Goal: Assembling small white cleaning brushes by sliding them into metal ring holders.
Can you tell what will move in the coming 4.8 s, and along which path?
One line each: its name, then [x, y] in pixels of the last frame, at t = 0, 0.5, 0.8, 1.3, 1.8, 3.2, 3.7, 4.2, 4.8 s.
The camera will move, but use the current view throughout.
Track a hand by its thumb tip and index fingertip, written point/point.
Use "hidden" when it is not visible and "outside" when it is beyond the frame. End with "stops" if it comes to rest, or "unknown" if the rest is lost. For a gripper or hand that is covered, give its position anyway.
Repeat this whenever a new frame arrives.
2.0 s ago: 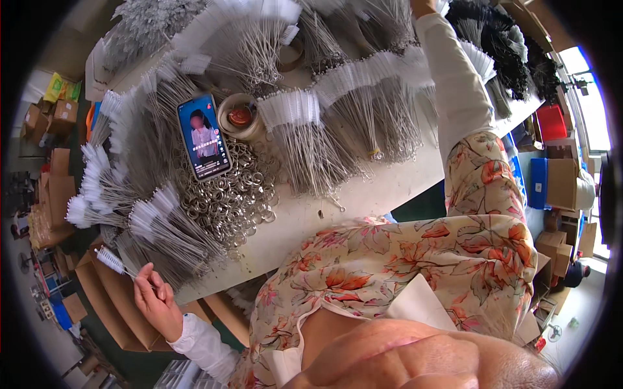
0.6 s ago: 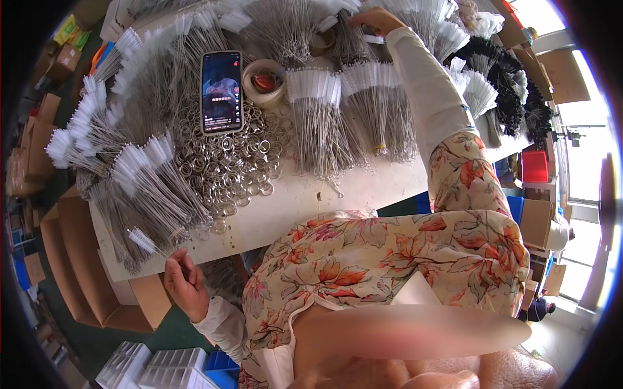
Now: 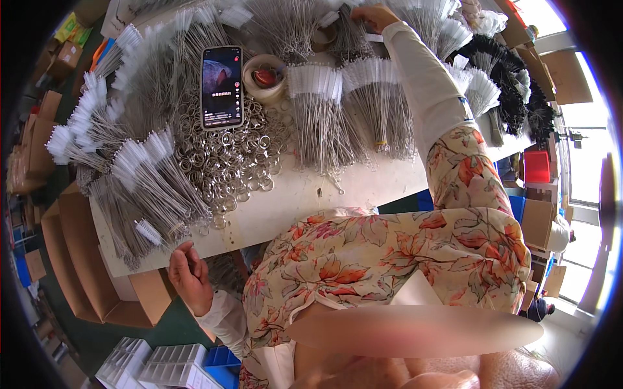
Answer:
bunch of white wire brushes: [154, 235] [157, 240] [159, 233] [161, 235] [162, 234] [278, 227] [317, 226] [348, 225] [372, 191]
left hand: [175, 253]/[188, 244] [180, 256]/[191, 247] [181, 250]/[194, 242] [183, 252]/[194, 242] [184, 248]/[196, 240] [307, 190]/[307, 184] [348, 199]/[350, 186] [329, 221]/[333, 214] [268, 188]/[262, 188]
right hand: [350, 13]/[351, 15] [348, 18]/[342, 21] [361, 15]/[359, 16] [356, 15]/[353, 16] outside [354, 174]/[336, 152] [396, 163]/[401, 164] [339, 215]/[340, 221] [325, 195]/[325, 192]

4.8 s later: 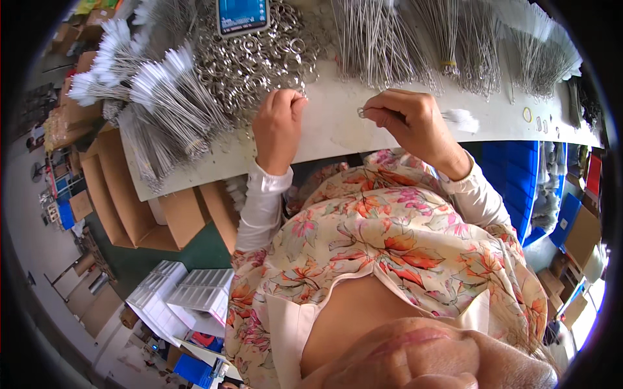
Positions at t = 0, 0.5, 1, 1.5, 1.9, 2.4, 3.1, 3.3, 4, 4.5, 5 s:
bunch of white wire brushes: [436, 119] [410, 109] [422, 91] [323, 97] [319, 102] [323, 111] [329, 118] [322, 119] [387, 109] stops
metal ring holder: [301, 92] [317, 108] [310, 121] [309, 100] [304, 102] [312, 111] [317, 115] [303, 112] [307, 129] stops
left hand: [303, 100]/[295, 99] [297, 98]/[310, 95] [309, 130]/[308, 102] [305, 111]/[296, 86] [304, 114]/[296, 88] [310, 119]/[303, 98] [311, 118]/[308, 96] [301, 115]/[296, 93] [169, 125]/[162, 134] [161, 130]/[161, 136] [157, 133]/[159, 135]
right hand: [373, 113]/[374, 109] [335, 133]/[327, 125] [343, 147]/[329, 140] [321, 95]/[318, 102] [316, 99]/[317, 100] [323, 108]/[322, 119] [331, 115]/[328, 118] [326, 123]/[325, 126] stops

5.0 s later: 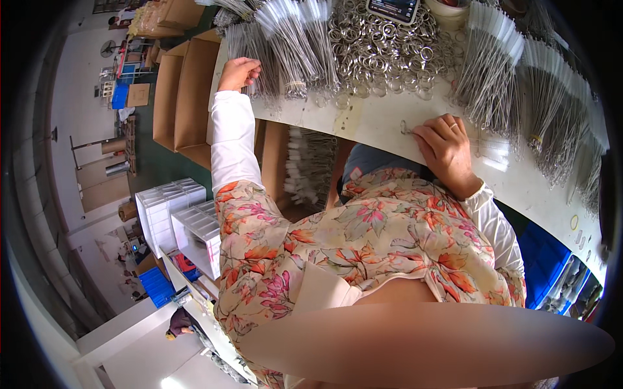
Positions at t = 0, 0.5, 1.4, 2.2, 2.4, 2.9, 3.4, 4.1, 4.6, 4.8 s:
bunch of white wire brushes: [474, 147] [479, 147] [488, 149] stops
bunch of thin white wire brushes: hidden hidden [294, 25] [289, 61] [293, 52] [311, 36] [311, 37] [458, 176] [517, 187] [466, 183]
left hand: [258, 62]/[259, 64] [292, 13]/[291, 24] [293, 27]/[293, 30] [307, 74]/[343, 68] [312, 70]/[343, 62] [328, 57]/[351, 57] [320, 68]/[350, 68] [488, 136]/[496, 127] [478, 203]/[497, 122] [459, 179]/[466, 160]
right hand: [421, 136]/[421, 132] [420, 140]/[420, 133] [517, 75]/[513, 78] [581, 109]/[582, 116] [586, 108]/[589, 112] unknown

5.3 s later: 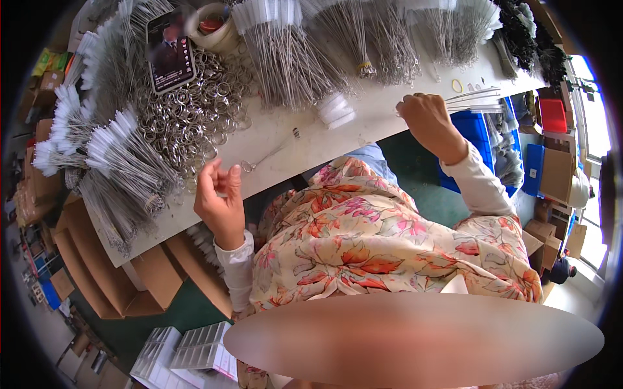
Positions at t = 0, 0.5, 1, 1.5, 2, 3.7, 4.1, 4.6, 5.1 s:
bunch of white wire brushes: [313, 124] [326, 129] [266, 168] [275, 181] [266, 161] [215, 277] hidden hidden hidden
metal ring holder: [247, 166] [251, 163] [252, 164] [242, 156] [230, 143] hidden hidden hidden hidden
bunch of thin white wire brushes: [456, 102] [327, 131] [286, 171] [255, 152] [263, 147] [217, 270] hidden hidden hidden
left hand: [238, 166]/[223, 163] [244, 162]/[240, 164] [241, 164]/[246, 152] [237, 162]/[220, 142] [226, 141]/[225, 120] [234, 229]/[234, 229] [250, 224]/[250, 223] [79, 161]/[89, 146] [105, 84]/[103, 91]
right hand: [401, 111]/[401, 111] [267, 173]/[269, 167] [283, 173]/[282, 168] [245, 146]/[246, 156] [250, 140]/[244, 134] [247, 204]/[243, 202] [247, 202]/[246, 201] [277, 109]/[270, 104] [336, 25]/[332, 26]

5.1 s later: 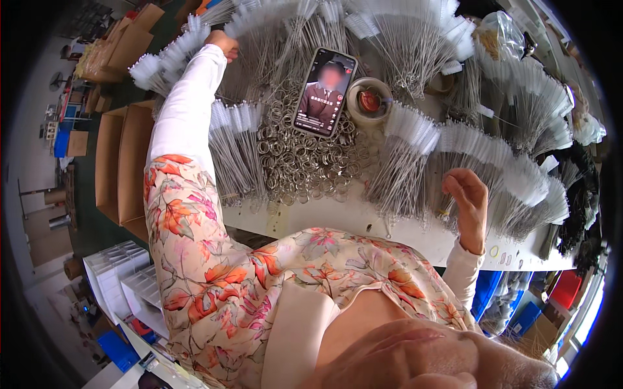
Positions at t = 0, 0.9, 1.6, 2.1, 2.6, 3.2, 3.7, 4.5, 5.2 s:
pair of white wire brushes: hidden [281, 11] [280, 10] outside outside [402, 55] [381, 74] [322, 172] [342, 171]
bunch of white bristle brushes: hidden hidden hidden hidden [508, 67] [473, 60] [468, 69] [435, 133] [397, 193]
left hand: [240, 43]/[234, 46] [280, 32]/[275, 32] [279, 32]/[276, 32] outside [386, 18]/[401, 22] [434, 93]/[443, 92] [411, 100]/[421, 97] [322, 185]/[339, 195] [340, 175]/[365, 180]
right hand: [450, 180]/[448, 176] [389, 46]/[387, 45] [495, 117]/[495, 115] [561, 81]/[556, 83] [516, 52]/[513, 53] [457, 63]/[452, 62] [446, 66]/[437, 66] [488, 53]/[490, 56] [378, 218]/[384, 216]

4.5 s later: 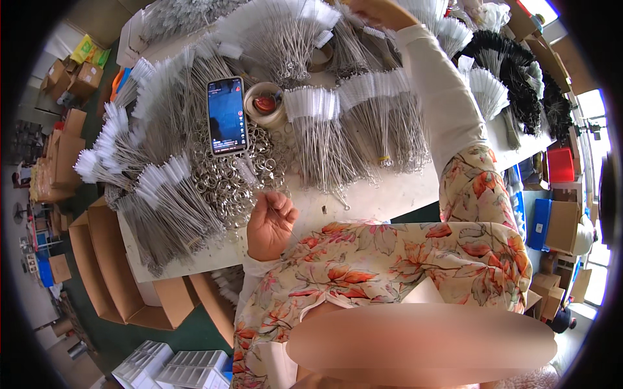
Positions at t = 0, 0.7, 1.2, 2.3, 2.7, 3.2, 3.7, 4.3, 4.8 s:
pair of white wire brushes: [252, 181] [257, 166] [303, 182] hidden hidden hidden hidden hidden hidden
bunch of white bristle brushes: [315, 91] [311, 158] [331, 186] [353, 225] [366, 239] [404, 197] [315, 201] [349, 217] [350, 216]
metal ring holder: hidden hidden hidden hidden hidden hidden [291, 202] [287, 214] [286, 231]
left hand: [259, 192]/[275, 193] [258, 170]/[281, 164] [327, 197]/[329, 189] [340, 230]/[339, 217] [344, 241]/[348, 230] [285, 167]/[280, 167] [281, 189]/[286, 186] [279, 215]/[288, 203] [282, 230]/[284, 215]
right hand: [353, 8]/[356, 10] [309, 190]/[314, 185] [326, 198]/[312, 182] [350, 223]/[348, 225] [351, 235]/[352, 241] [358, 213]/[357, 212] [306, 208]/[305, 203] [305, 234]/[300, 227] [303, 246]/[299, 241]

